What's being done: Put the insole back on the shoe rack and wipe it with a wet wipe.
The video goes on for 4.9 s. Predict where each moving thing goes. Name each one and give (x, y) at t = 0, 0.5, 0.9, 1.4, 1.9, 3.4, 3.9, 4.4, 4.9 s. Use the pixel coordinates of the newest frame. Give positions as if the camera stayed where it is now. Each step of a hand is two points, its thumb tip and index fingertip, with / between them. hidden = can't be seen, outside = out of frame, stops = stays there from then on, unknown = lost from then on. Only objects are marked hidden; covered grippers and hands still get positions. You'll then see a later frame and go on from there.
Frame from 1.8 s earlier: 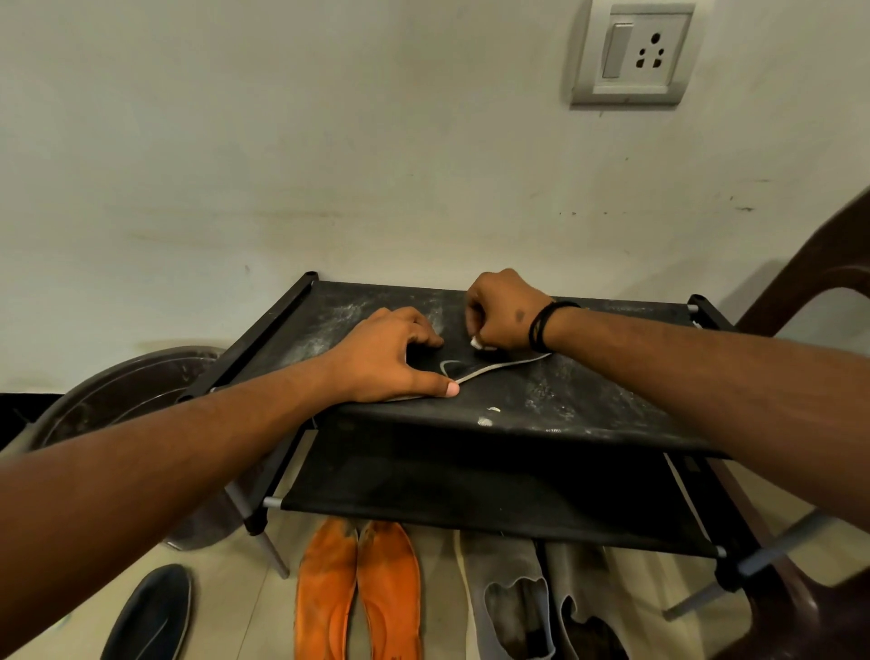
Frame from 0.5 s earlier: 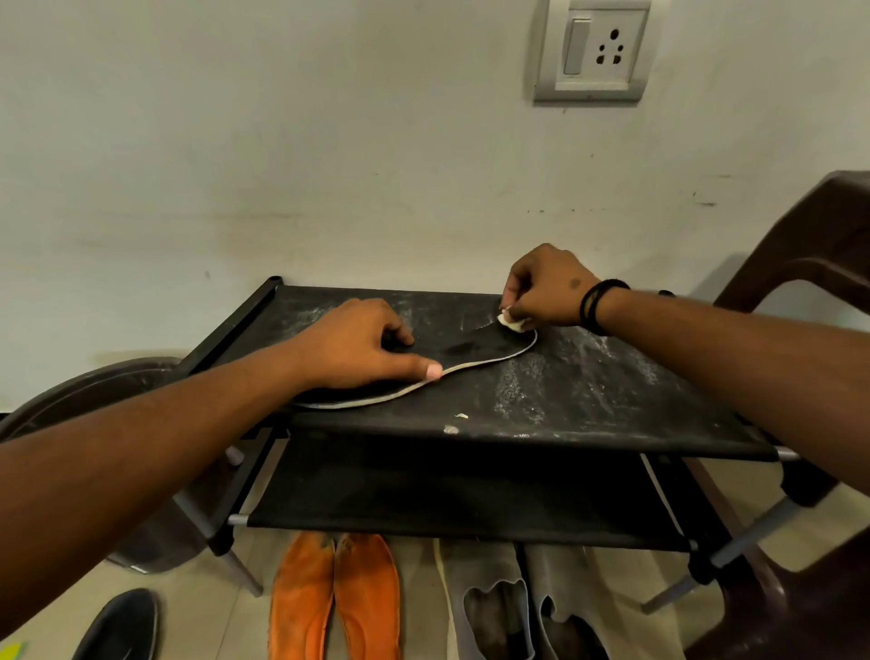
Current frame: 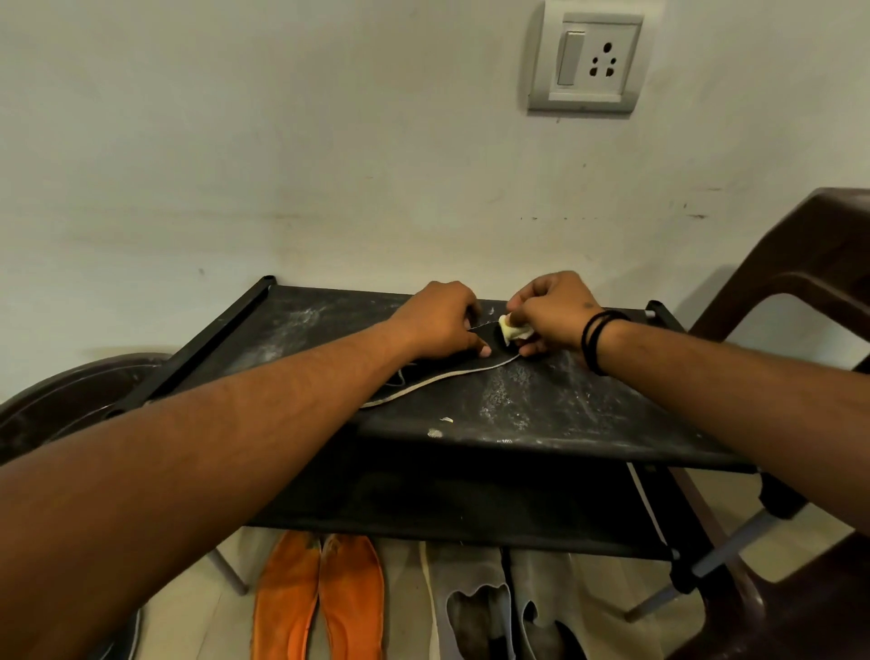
black insole with white edge: (417, 365) (396, 299) (461, 251) (478, 345) (474, 370) (439, 371) stops
crumpled white wet wipe: (514, 329) (479, 256) (465, 213) (474, 294) (490, 320) (495, 358) (512, 353) (512, 357) (507, 359)
left hand: (489, 351)/(477, 318) (463, 187)/(456, 190) (384, 158)/(383, 169) (402, 290)/(383, 298) (404, 343)/(376, 352) (469, 394)/(434, 357) (466, 396)/(437, 361) (468, 395)/(437, 355) (466, 397)/(432, 362)
right hand: (515, 319)/(512, 315) (469, 244)/(481, 240) (457, 206)/(469, 203) (473, 289)/(474, 284) (485, 323)/(485, 318) (496, 347)/(485, 351) (507, 348)/(504, 348) (509, 349)/(505, 350) (501, 353)/(495, 354)

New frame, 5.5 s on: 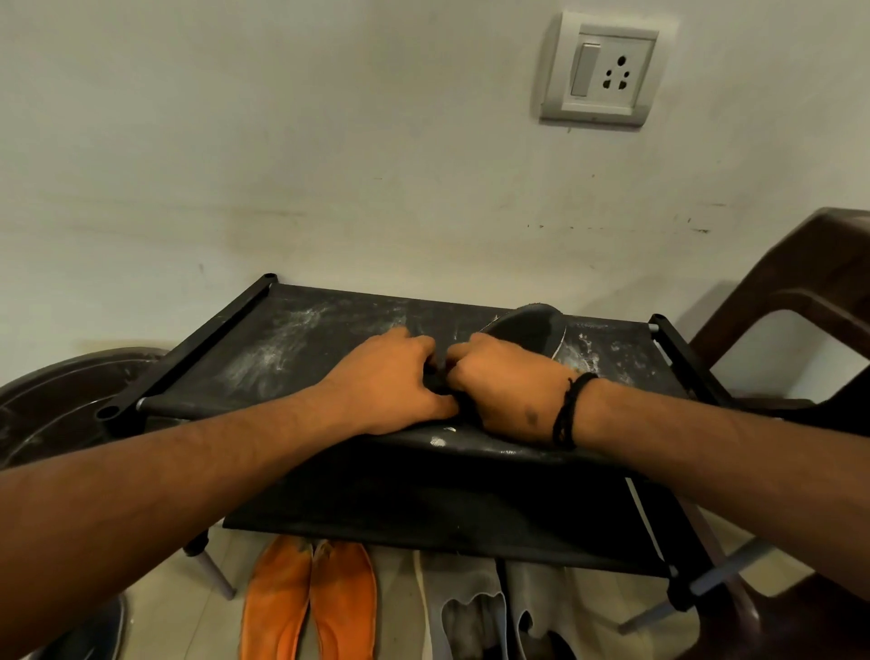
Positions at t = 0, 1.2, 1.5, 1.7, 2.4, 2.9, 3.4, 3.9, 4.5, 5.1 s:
crumpled white wet wipe: hidden (479, 352) (489, 340) (456, 367) hidden hidden hidden (497, 378) (484, 371) (498, 353)
right hand: (466, 392)/(456, 385) (471, 366)/(468, 355) (484, 341)/(481, 336) (454, 368)/(445, 365) (493, 359)/(476, 355) (497, 349)/(486, 352) (496, 368)/(498, 370) (505, 367)/(488, 378) (489, 368)/(485, 370) (500, 356)/(502, 364)

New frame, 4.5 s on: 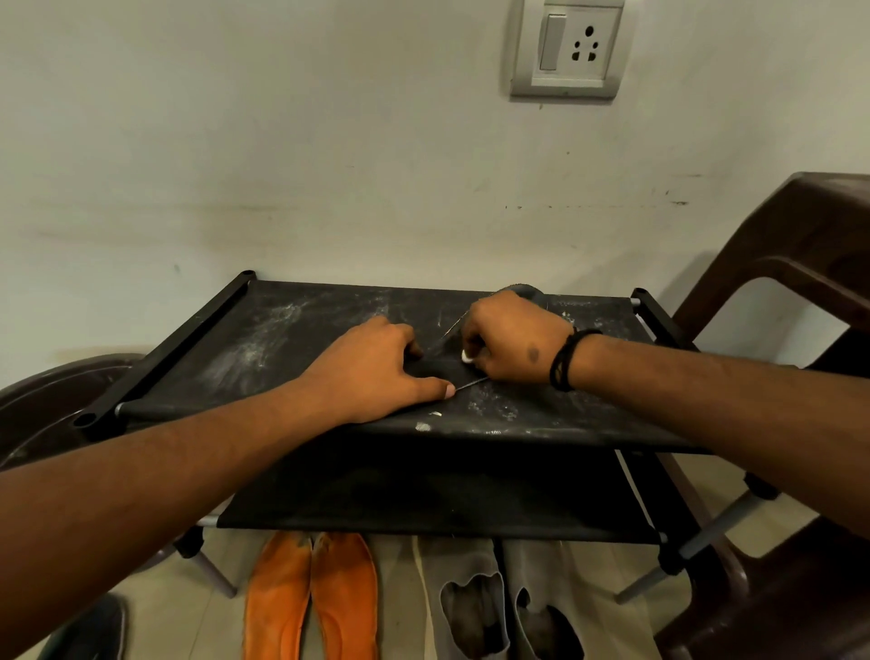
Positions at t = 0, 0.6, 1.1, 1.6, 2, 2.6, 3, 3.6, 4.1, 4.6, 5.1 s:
black insole with white edge: (428, 366) (428, 365) (428, 365) (428, 365) (428, 365) (429, 366) (455, 351) (442, 359) (440, 359) (434, 361) (426, 360)
crumpled white wet wipe: (468, 357) (481, 337) (477, 342) (479, 346) (479, 344) (487, 331) (488, 335) (489, 350) (493, 334) (463, 350) (433, 373)
left hand: (455, 388)/(422, 353) (455, 387)/(423, 356) (455, 388)/(421, 358) (454, 388)/(421, 359) (455, 387)/(421, 358) (457, 387)/(422, 358) (487, 378)/(454, 343) (470, 380)/(450, 341) (472, 383)/(448, 347) (468, 388)/(414, 372) (468, 390)/(420, 371)
right hand: (473, 352)/(468, 355) (483, 340)/(486, 348) (493, 348)/(484, 351) (484, 344)/(485, 348) (483, 345)/(490, 352) (500, 331)/(490, 325) (497, 335)/(491, 331) (496, 346)/(482, 344) (489, 336)/(484, 326) (467, 344)/(461, 336) (453, 362)/(443, 340)

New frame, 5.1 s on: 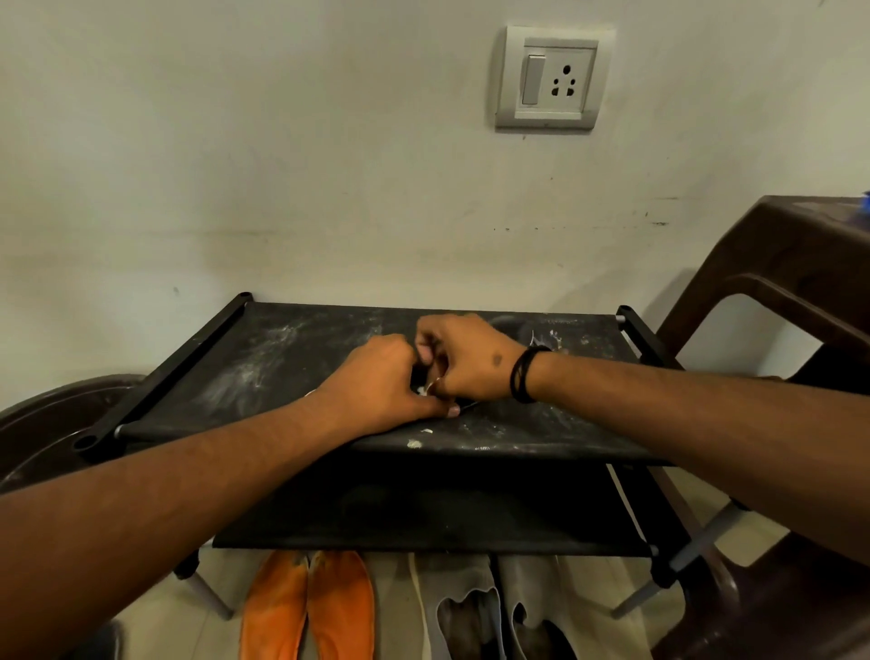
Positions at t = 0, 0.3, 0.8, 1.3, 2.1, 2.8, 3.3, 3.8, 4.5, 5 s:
black insole with white edge: (419, 377) (425, 383) (424, 383) (428, 378) (432, 379) (451, 374) stops
crumpled white wet wipe: (426, 389) (435, 369) (430, 372) (469, 359) (495, 357) (485, 384) (491, 377) (482, 376) (494, 342) (480, 340)
left hand: (460, 405)/(413, 388) (460, 402)/(412, 387) (462, 399)/(410, 384) (463, 398)/(416, 379) (462, 400)/(416, 383) (490, 394)/(466, 360) (490, 398)/(462, 357) (494, 395)/(444, 382) (488, 395)/(454, 375) (486, 397)/(431, 392)
right hand: (446, 379)/(436, 357) (445, 362)/(434, 345) (445, 359)/(437, 340) (471, 356)/(466, 337) (493, 356)/(489, 347) (494, 367)/(492, 374) (497, 375)/(483, 351) (494, 372)/(483, 355) (503, 340)/(497, 332) (485, 340)/(477, 336)

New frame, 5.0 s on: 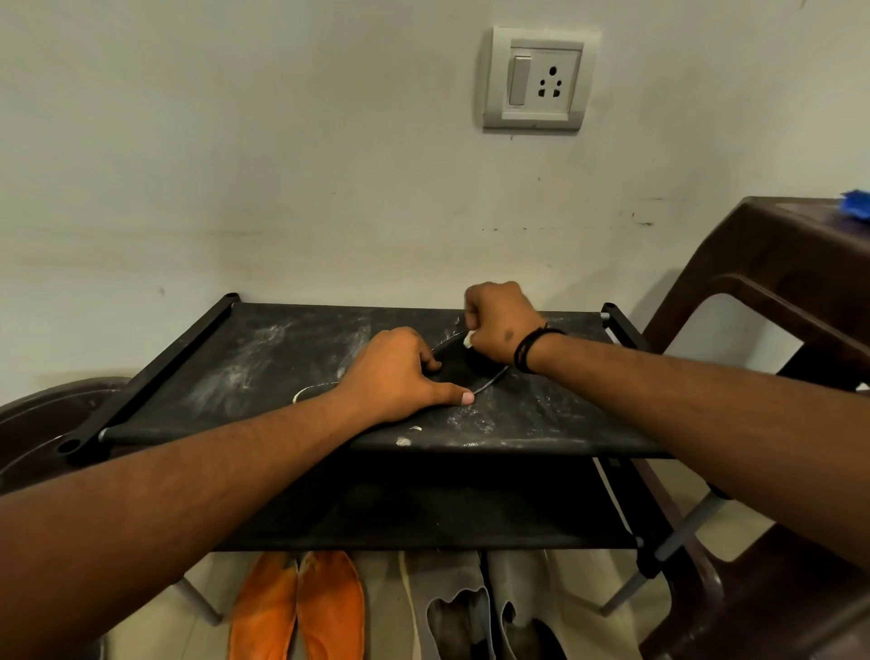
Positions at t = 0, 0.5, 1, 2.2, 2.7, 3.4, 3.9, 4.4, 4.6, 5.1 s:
black insole with white edge: (434, 374) (432, 373) (417, 382) (412, 374) (413, 375) (406, 376) (407, 375) (408, 375) (407, 375) (408, 386)
crumpled white wet wipe: (469, 340) (445, 350) hidden (496, 335) (469, 330) (479, 357) (445, 377) (435, 351) (466, 331) (438, 345)
left hand: (475, 397)/(420, 392) (471, 398)/(406, 387) (450, 401)/(437, 373) (451, 402)/(415, 366) (452, 402)/(415, 363) (455, 407)/(410, 375) (450, 404)/(411, 363) (457, 406)/(403, 376) (457, 404)/(408, 370) (427, 359)/(419, 357)
right hand: (474, 340)/(466, 337) (457, 341)/(453, 341) (476, 320)/(470, 317) (505, 330)/(498, 330) (481, 320)/(474, 321) (484, 354)/(485, 349) (453, 372)/(454, 369) (452, 342)/(450, 340) (479, 325)/(474, 323) (436, 335)/(430, 331)

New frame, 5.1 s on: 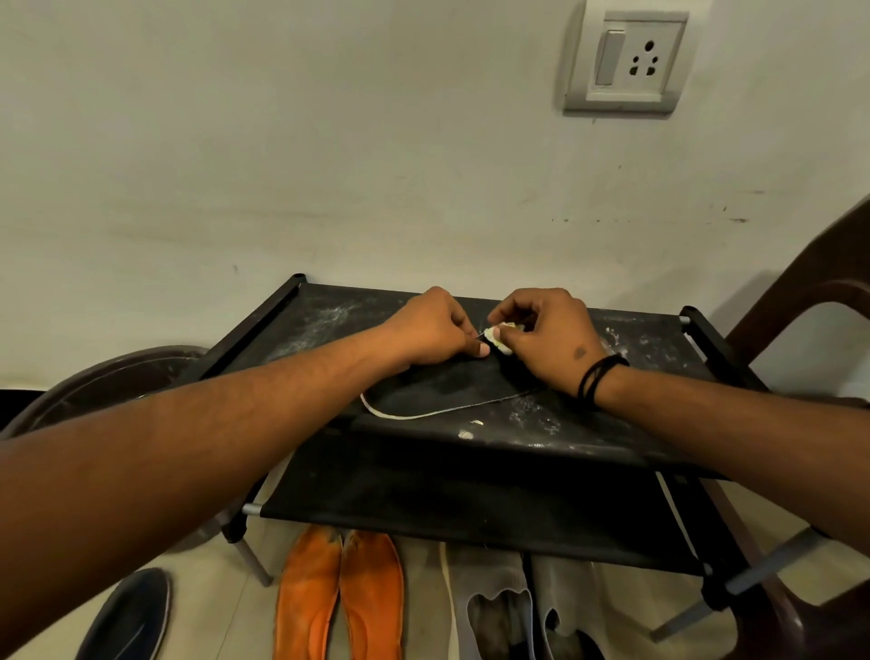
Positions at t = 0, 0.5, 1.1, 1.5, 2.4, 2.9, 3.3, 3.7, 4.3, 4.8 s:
black insole with white edge: (469, 377) (331, 262) (35, 614) outside (209, 617) stops
black insole with white edge: (126, 625) (126, 625) (115, 657) outside outside outside outside (348, 205) (486, 369) (477, 336)
crumpled white wet wipe: (499, 337) (352, 245) (83, 617) outside outside outside outside (412, 230) (552, 351) (550, 351)
left hand: (486, 351)/(477, 348) (296, 234)/(295, 248) outside outside outside outside outside (299, 227)/(309, 225) (509, 346)/(498, 342) (509, 361)/(494, 312)
right hand: (497, 327)/(491, 322) (340, 228)/(333, 223) (97, 601)/(103, 606) (229, 659)/(219, 652) outside outside outside (432, 227)/(410, 206) (549, 352)/(537, 341) (556, 353)/(540, 340)

